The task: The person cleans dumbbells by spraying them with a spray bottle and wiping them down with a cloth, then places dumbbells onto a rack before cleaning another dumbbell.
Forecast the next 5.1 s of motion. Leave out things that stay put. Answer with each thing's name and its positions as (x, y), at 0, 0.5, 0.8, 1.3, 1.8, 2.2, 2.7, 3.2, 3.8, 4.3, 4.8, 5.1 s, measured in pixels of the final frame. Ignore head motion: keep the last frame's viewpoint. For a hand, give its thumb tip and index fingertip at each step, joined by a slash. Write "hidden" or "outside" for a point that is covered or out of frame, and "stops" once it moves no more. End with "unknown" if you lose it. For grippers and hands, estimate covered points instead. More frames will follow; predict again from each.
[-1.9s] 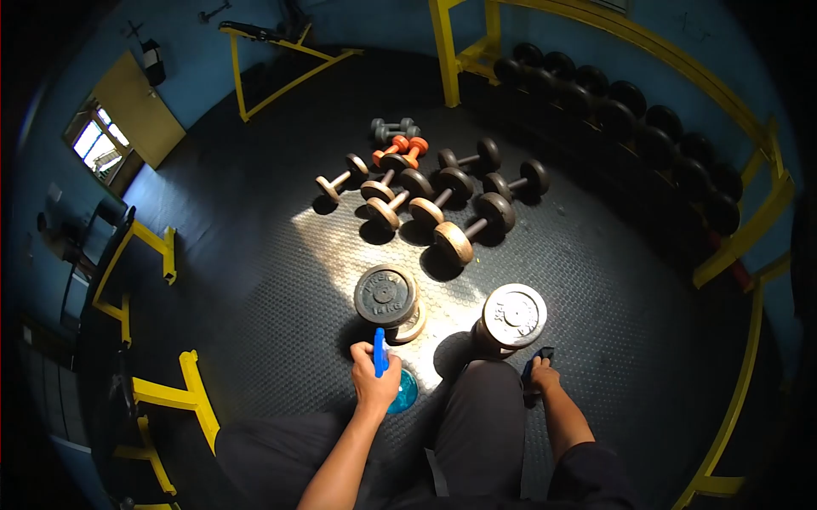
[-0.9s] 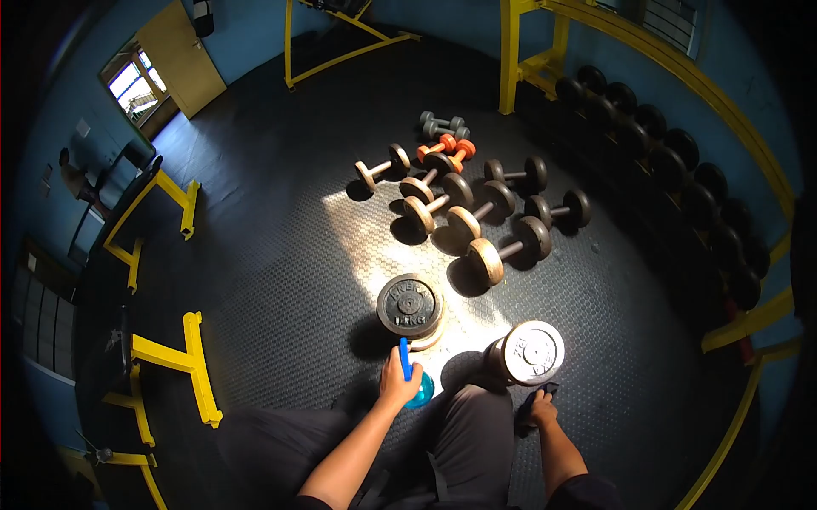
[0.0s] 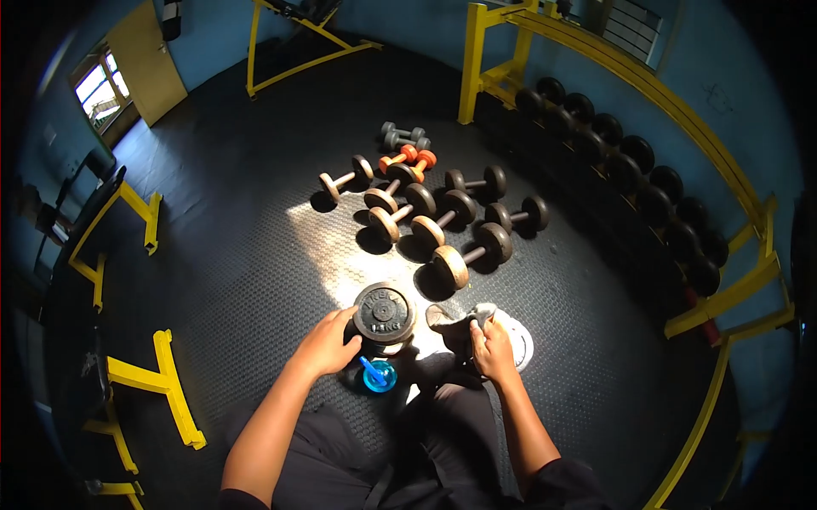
dark grey and blue cloth: (457, 326) (411, 329) (402, 307) (379, 295) (386, 307) (390, 307) (380, 297) (379, 308) (392, 308) (395, 278) (359, 247) (335, 243)
large dark 14 kg dumbbell: (384, 319) (360, 310) (350, 305) (340, 303) (340, 306) (342, 310) (342, 306) (354, 308) (372, 305) (377, 282) (341, 263) (326, 265)
left hand: (358, 342)/(351, 311) (328, 305)/(324, 283) (313, 291)/(311, 275) (310, 284)/(313, 273) (309, 285)/(310, 274) (306, 287)/(308, 276) (309, 284)/(311, 273) (318, 286)/(318, 274) (337, 284)/(337, 271) (347, 275)/(347, 265) (324, 265)/(322, 257) (307, 258)/(304, 252)
right hand: (475, 326)/(477, 334) (424, 311)/(412, 303) (399, 317)/(408, 306) (350, 338)/(360, 302) (402, 325)/(397, 313) (360, 287)/(370, 286) (351, 335)/(349, 323) (390, 307)/(404, 294) (361, 326)/(363, 312) (370, 309)/(366, 287) (338, 262)/(344, 261) (337, 237)/(339, 242)

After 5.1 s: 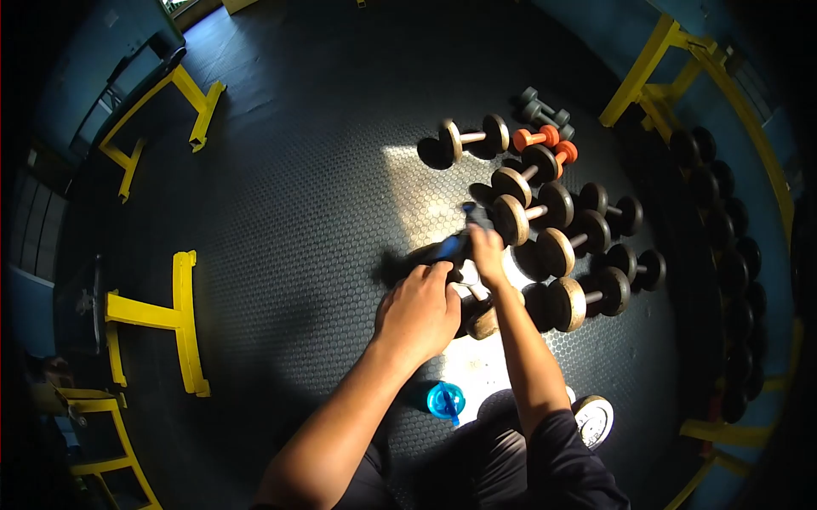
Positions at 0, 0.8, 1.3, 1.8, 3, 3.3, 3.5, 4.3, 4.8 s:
blue spray bottle: (446, 400) (446, 400) (446, 400) (446, 400) (406, 386) (417, 413) (444, 417) (469, 397) (457, 394)
dark grey and blue cloth: (462, 237) (500, 320) (452, 387) (500, 347) (601, 441) (599, 442) (593, 452) (588, 486) (610, 422)
large dark 14 kg dumbbell: (463, 291) (464, 292) (449, 340) (490, 340) (514, 338) stops
left hand: (451, 289)/(443, 269) (459, 307)/(451, 278) (452, 305)/(445, 277) (465, 340)/(459, 316) (401, 371)/(399, 374) (423, 390)/(406, 382) (456, 400)/(450, 383) (481, 401)/(471, 371) (501, 441)/(523, 388)
right hand: (469, 231)/(466, 236) (498, 312)/(490, 304) (472, 394)/(465, 360) (531, 340)/(528, 334) (614, 475)/(618, 452) (603, 452)/(615, 439) (593, 463)/(604, 451) (596, 491)/(606, 475) (626, 426)/(616, 416)

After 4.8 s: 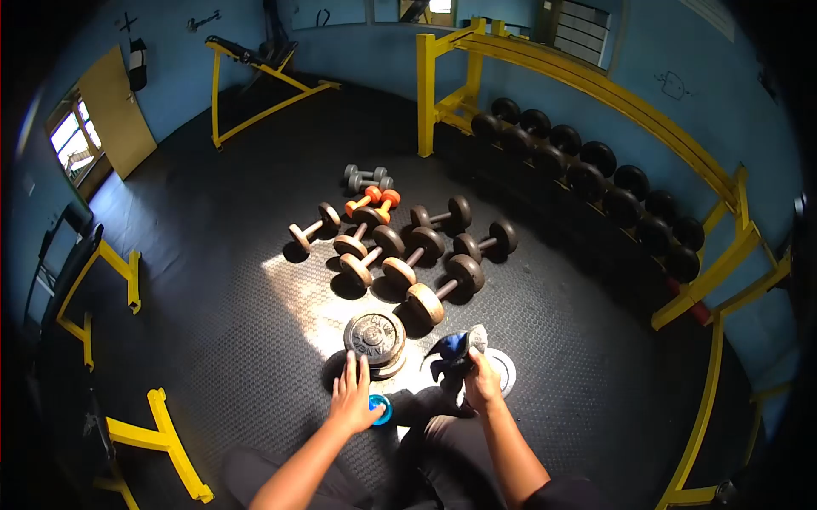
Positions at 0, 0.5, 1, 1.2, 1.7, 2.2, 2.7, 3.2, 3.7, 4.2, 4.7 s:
dark grey and blue cloth: (456, 353) (417, 372) (419, 338) (385, 355) (362, 332) (386, 336) (376, 330) (364, 330) (389, 357) (382, 333) (366, 318)
large dark 14 kg dumbbell: (375, 344) (375, 344) (371, 340) (366, 339) (360, 345) (354, 344) (344, 349) (350, 342) (359, 340) (359, 334) (397, 331)
left hand: (381, 408)/(360, 358) (405, 377)/(397, 364) (324, 318)/(309, 290) (295, 315)/(279, 287) (300, 317)/(284, 290) (284, 317)/(268, 290) (271, 316)/(256, 291) (280, 318)/(266, 292) (286, 318)/(273, 290) (287, 320)/(274, 292) (365, 353)/(359, 366)
right hand: (475, 349)/(461, 347) (410, 387)/(420, 364) (416, 363)/(419, 351) (387, 381)/(380, 350) (361, 346)/(360, 319) (377, 326)/(386, 308) (341, 351)/(338, 336) (339, 362)/(328, 345) (387, 345)/(398, 333) (374, 357)/(364, 349) (374, 336)/(361, 314)

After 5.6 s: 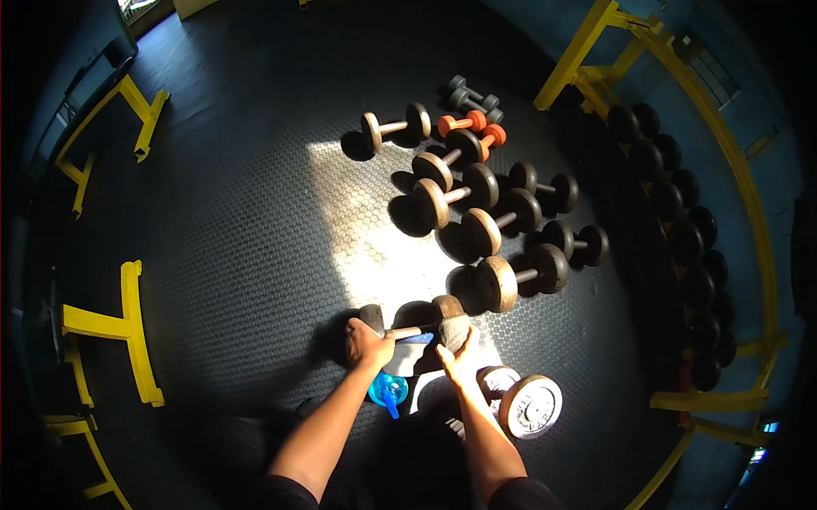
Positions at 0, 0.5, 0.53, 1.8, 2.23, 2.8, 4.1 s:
dark grey and blue cloth: (446, 335) (462, 360) (459, 362) (387, 308) (380, 300) (398, 352) (441, 307)
left hand: (388, 334)/(358, 325) (353, 322)/(361, 316) (354, 323)/(363, 316) (354, 318)/(361, 316) (356, 314)/(362, 312) stops
right hand: (438, 347)/(469, 322) (463, 390)/(462, 372) (456, 391)/(456, 370) (382, 310)/(376, 312) (377, 307)/(374, 300) (387, 354)/(379, 359) (422, 294)/(419, 292)

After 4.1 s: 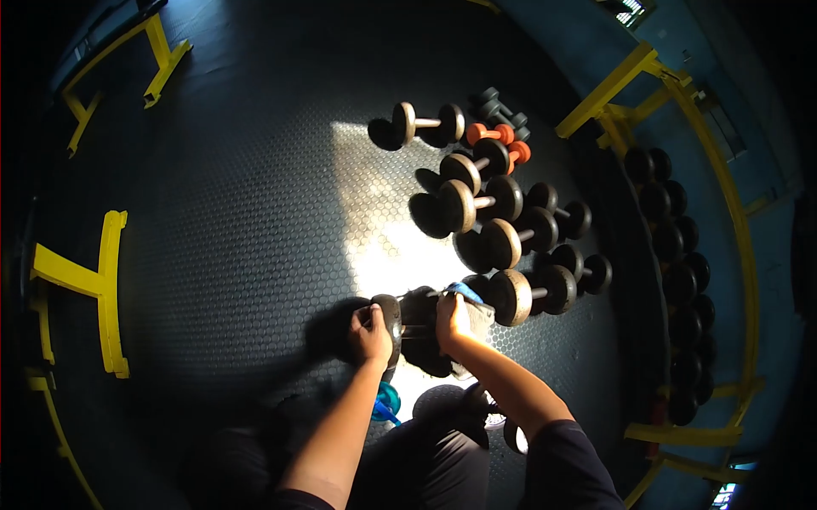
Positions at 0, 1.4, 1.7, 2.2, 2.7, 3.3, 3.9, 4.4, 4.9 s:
dark grey and blue cloth: (467, 312) (427, 326) (409, 320) (430, 317) (434, 311) (445, 354) (422, 411) (347, 347) (336, 344)
large dark 14 kg dumbbell: (423, 331) (421, 323) (426, 324) (424, 326) (422, 327) (417, 327) (464, 407) (420, 326) (424, 327)
left hand: (375, 304)/(373, 311) (374, 295)/(371, 303) (373, 295)/(370, 304) (373, 295)/(371, 303) (372, 295)/(370, 303) (378, 301)/(359, 301) (420, 405)/(409, 381) (355, 355)/(352, 334) (339, 350)/(332, 325)
right hand: (451, 296)/(445, 294) (427, 315)/(427, 299) (410, 350)/(403, 322) (437, 334)/(436, 319) (446, 330)/(443, 308) (445, 372)/(451, 352) (436, 438)/(449, 397) (412, 363)/(417, 330) (418, 338)/(419, 320)

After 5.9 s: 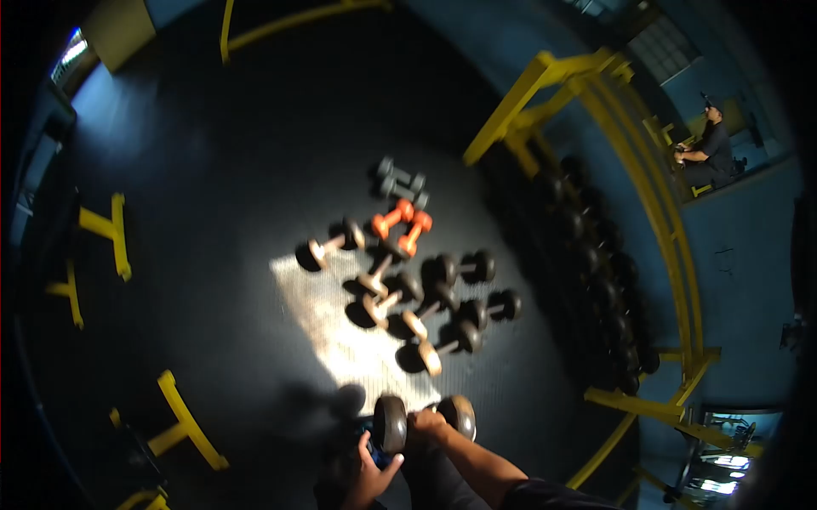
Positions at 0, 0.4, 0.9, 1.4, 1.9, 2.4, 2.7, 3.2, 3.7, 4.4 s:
dark grey and blue cloth: (375, 446) (371, 455) (469, 111) (574, 62) (583, 90) (586, 103) (579, 99) (574, 93) (578, 100) (599, 91)
large dark 14 kg dumbbell: (424, 422) (515, 428) (650, 266) (611, 153) (607, 124) (576, 138) (558, 149) (555, 156) (579, 160) (592, 113)
left hand: (399, 459)/(365, 436) (372, 446)/(340, 412) (466, 111)/(458, 69) (580, 69)/(579, 66) (577, 89)/(578, 86) (584, 91)/(586, 85) (584, 90)/(584, 83) (580, 85)/(583, 80) (584, 90)/(584, 83) (597, 88)/(596, 84)
right hand: (409, 424)/(413, 422) (471, 435)/(478, 425) (581, 280)/(574, 278) (565, 165)/(561, 179) (565, 132)/(560, 143) (549, 134)/(543, 139) (543, 139)/(538, 144) (541, 145)/(536, 149) (550, 150)/(551, 156) (444, 143)/(437, 149)

